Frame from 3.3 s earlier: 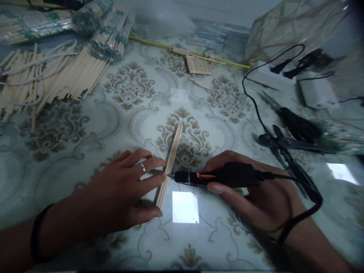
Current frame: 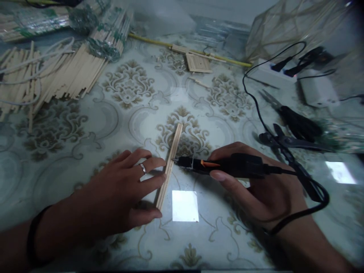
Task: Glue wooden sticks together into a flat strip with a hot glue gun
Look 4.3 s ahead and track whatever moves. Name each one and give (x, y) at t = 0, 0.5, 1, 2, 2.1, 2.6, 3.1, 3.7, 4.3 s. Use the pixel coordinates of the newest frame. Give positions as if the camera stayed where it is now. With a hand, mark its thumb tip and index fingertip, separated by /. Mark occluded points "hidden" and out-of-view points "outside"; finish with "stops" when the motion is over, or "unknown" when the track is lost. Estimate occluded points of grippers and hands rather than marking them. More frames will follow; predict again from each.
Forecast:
black hot glue gun: (222, 165) (223, 169) (221, 175) (221, 159) (221, 157) (220, 156) (221, 158) (222, 159) (222, 166)
right hand: (208, 166)/(210, 165) (208, 172)/(209, 169) (207, 177)/(209, 174) (205, 163)/(210, 155) (206, 163)/(209, 153) (204, 161)/(207, 152) (205, 162)/(207, 155) (204, 166)/(210, 156) (206, 171)/(211, 164)

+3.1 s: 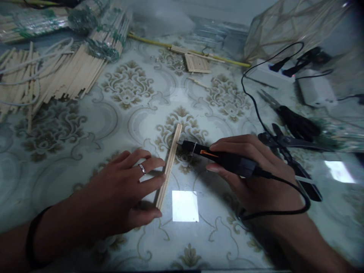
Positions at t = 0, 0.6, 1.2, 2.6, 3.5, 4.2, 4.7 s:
black hot glue gun: (220, 158) (221, 159) (221, 166) (218, 185) (216, 195) (222, 172) (222, 163)
right hand: (204, 162)/(206, 155) (204, 166)/(209, 156) (206, 171)/(210, 164) (203, 190)/(209, 187) (200, 202)/(208, 201) (207, 176)/(207, 172) (208, 165)/(210, 163)

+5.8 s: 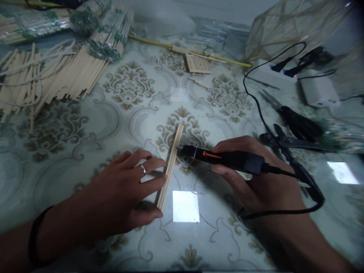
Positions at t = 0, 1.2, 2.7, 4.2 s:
black hot glue gun: (222, 159) (220, 186) (217, 217) (219, 189)
right hand: (205, 164)/(209, 156) (210, 192)/(212, 188) (209, 237)/(202, 216) (206, 192)/(208, 189)

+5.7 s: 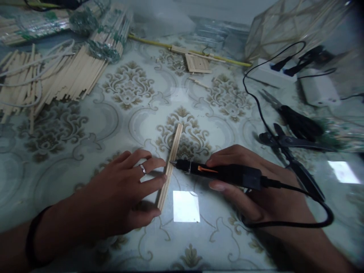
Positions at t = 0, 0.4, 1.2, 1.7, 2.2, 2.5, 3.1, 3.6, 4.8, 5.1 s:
black hot glue gun: (218, 172) (218, 170) (229, 163) (224, 159) (224, 152) (223, 155) (223, 159) (223, 166) (224, 179) (213, 163)
left hand: (154, 200)/(162, 186) (154, 199)/(163, 185) (153, 199)/(162, 186) (155, 199)/(161, 187) (156, 201)/(162, 187) (155, 200)/(162, 186) (155, 200)/(162, 186) (155, 201)/(162, 185) (157, 204)/(149, 179) (107, 124)/(105, 133)
right hand: (204, 179)/(206, 171) (204, 175)/(207, 170) (213, 166)/(213, 163) (208, 161)/(211, 160) (209, 157)/(211, 150) (208, 160)/(208, 151) (209, 165)/(211, 157) (211, 172)/(212, 167) (220, 182)/(212, 177) (220, 160)/(208, 156)

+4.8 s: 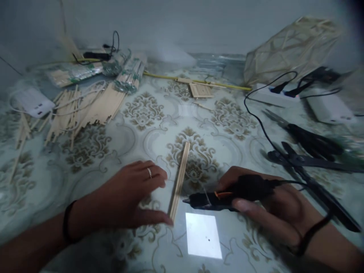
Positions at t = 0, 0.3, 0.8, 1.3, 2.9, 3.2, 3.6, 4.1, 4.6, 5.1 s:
black hot glue gun: (230, 195) (220, 180) (233, 162) (235, 160) (251, 161) (280, 142) (296, 123) (287, 115) (260, 131) (230, 142)
single wooden stick: hidden hidden hidden hidden hidden hidden (199, 170) (201, 192) stops
left hand: (170, 216)/(162, 192) (131, 145)/(128, 151) (119, 127)/(117, 125) (111, 129)/(108, 123) unknown
right hand: (227, 198)/(220, 193) (226, 177)/(216, 172) (238, 161)/(222, 156) (237, 158)/(225, 155) (255, 162)/(240, 158) (265, 150)/(263, 138) (289, 137)/(279, 118) (315, 142)/(280, 112) (292, 139)/(252, 133) (239, 157)/(229, 150)

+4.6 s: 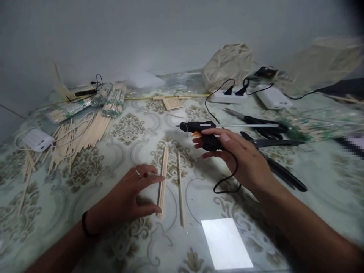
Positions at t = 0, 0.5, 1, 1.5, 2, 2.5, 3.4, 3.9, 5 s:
black hot glue gun: (202, 132) (191, 143) (192, 142) (193, 143) (191, 143) (190, 142) (191, 138) (200, 136) (215, 152)
left hand: (160, 209)/(164, 180) (162, 234)/(168, 184) (159, 225)/(165, 187) (160, 224)/(167, 189) (155, 218)/(167, 193) (156, 217)/(167, 195) (156, 212)/(168, 188) (152, 208)/(165, 192) (141, 182)/(140, 192)
right hand: (218, 134)/(201, 134) (197, 153)/(193, 149) (198, 152)/(194, 149) (198, 153)/(195, 152) (198, 154)/(191, 153) (196, 154)/(191, 153) (197, 153)/(191, 154) (197, 152)/(213, 152) (191, 160)/(191, 165)

